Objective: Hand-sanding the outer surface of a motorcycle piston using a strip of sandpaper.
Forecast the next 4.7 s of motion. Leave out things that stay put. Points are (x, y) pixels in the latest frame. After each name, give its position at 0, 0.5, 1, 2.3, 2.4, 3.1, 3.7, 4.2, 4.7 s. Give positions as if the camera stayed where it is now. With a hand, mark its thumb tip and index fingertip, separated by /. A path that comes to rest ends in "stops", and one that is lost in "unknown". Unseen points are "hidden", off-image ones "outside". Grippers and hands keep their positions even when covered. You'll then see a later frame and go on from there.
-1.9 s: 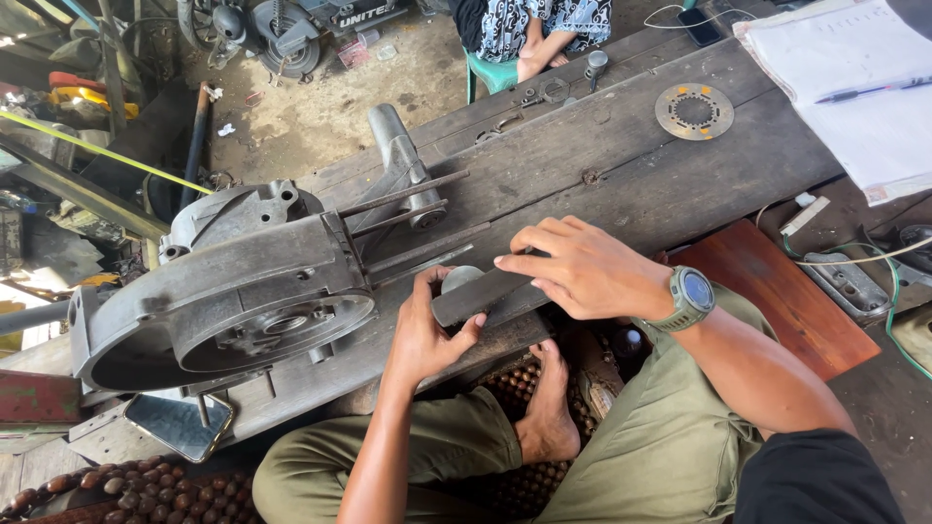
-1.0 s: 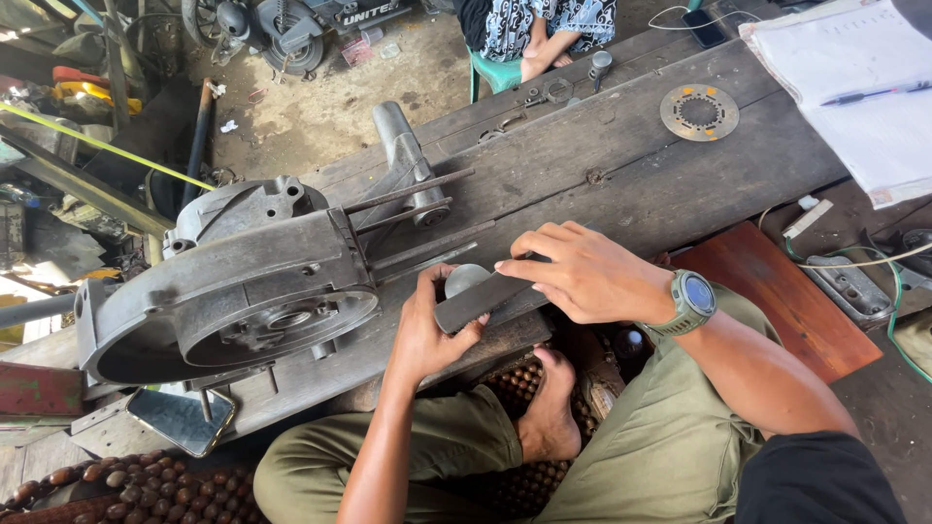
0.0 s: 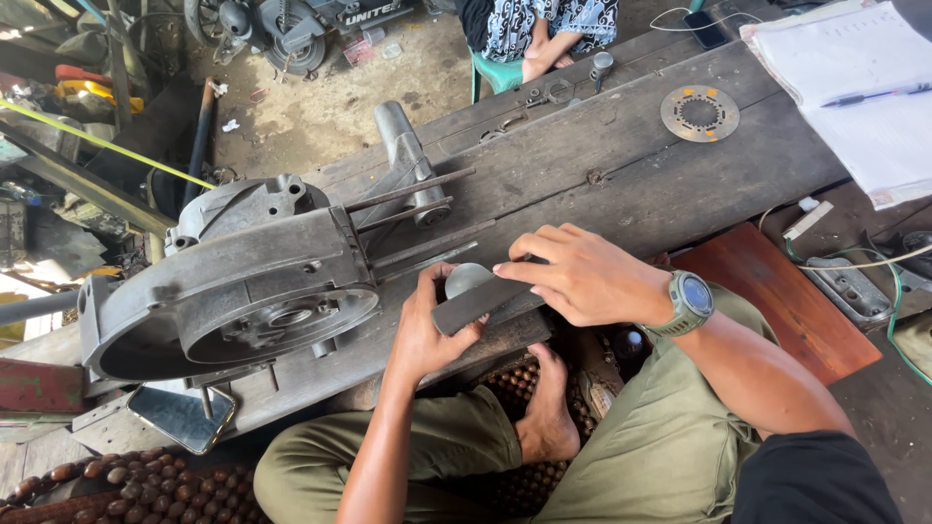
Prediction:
dark grey sandpaper strip: (492, 294) (498, 273) (491, 290) (494, 270) (488, 290) (490, 288) (494, 269) (490, 285) (488, 285)
right hand: (539, 286)/(505, 272) (546, 270)/(514, 254) (538, 283)/(502, 267) (543, 260)/(510, 250) (538, 274)/(504, 267) (537, 268)/(502, 262) (545, 263)/(511, 248) (541, 277)/(506, 263) (540, 287)/(507, 268)

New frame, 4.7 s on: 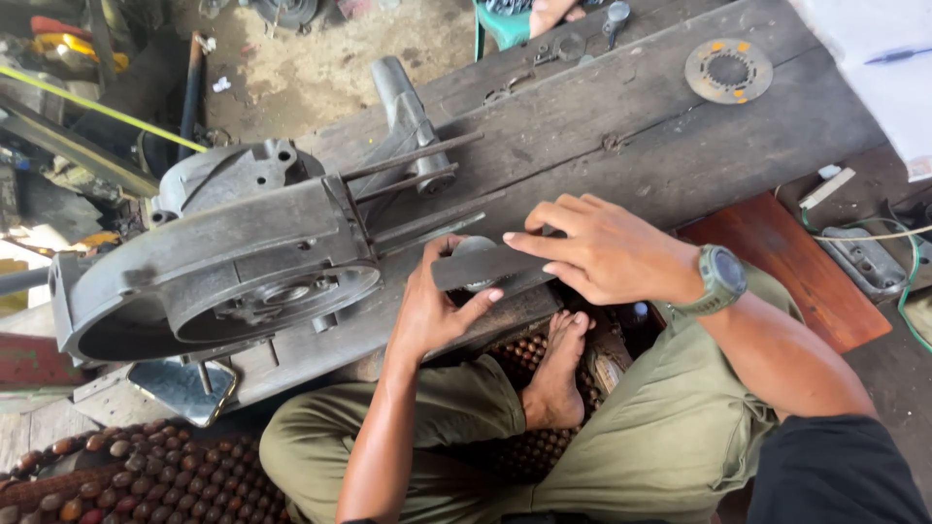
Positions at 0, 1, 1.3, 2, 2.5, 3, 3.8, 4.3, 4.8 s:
dark grey sandpaper strip: (495, 262) (506, 248) (505, 270) (509, 247) (500, 273) (504, 250) (495, 277) (497, 253) (487, 277)
right hand: (549, 265)/(515, 245) (559, 248)/(523, 228) (554, 258)/(518, 243) (559, 247)/(523, 226) (548, 266)/(509, 252) (555, 250)/(519, 230) (545, 264)/(505, 250) (553, 247)/(514, 228) (538, 264)/(495, 254)

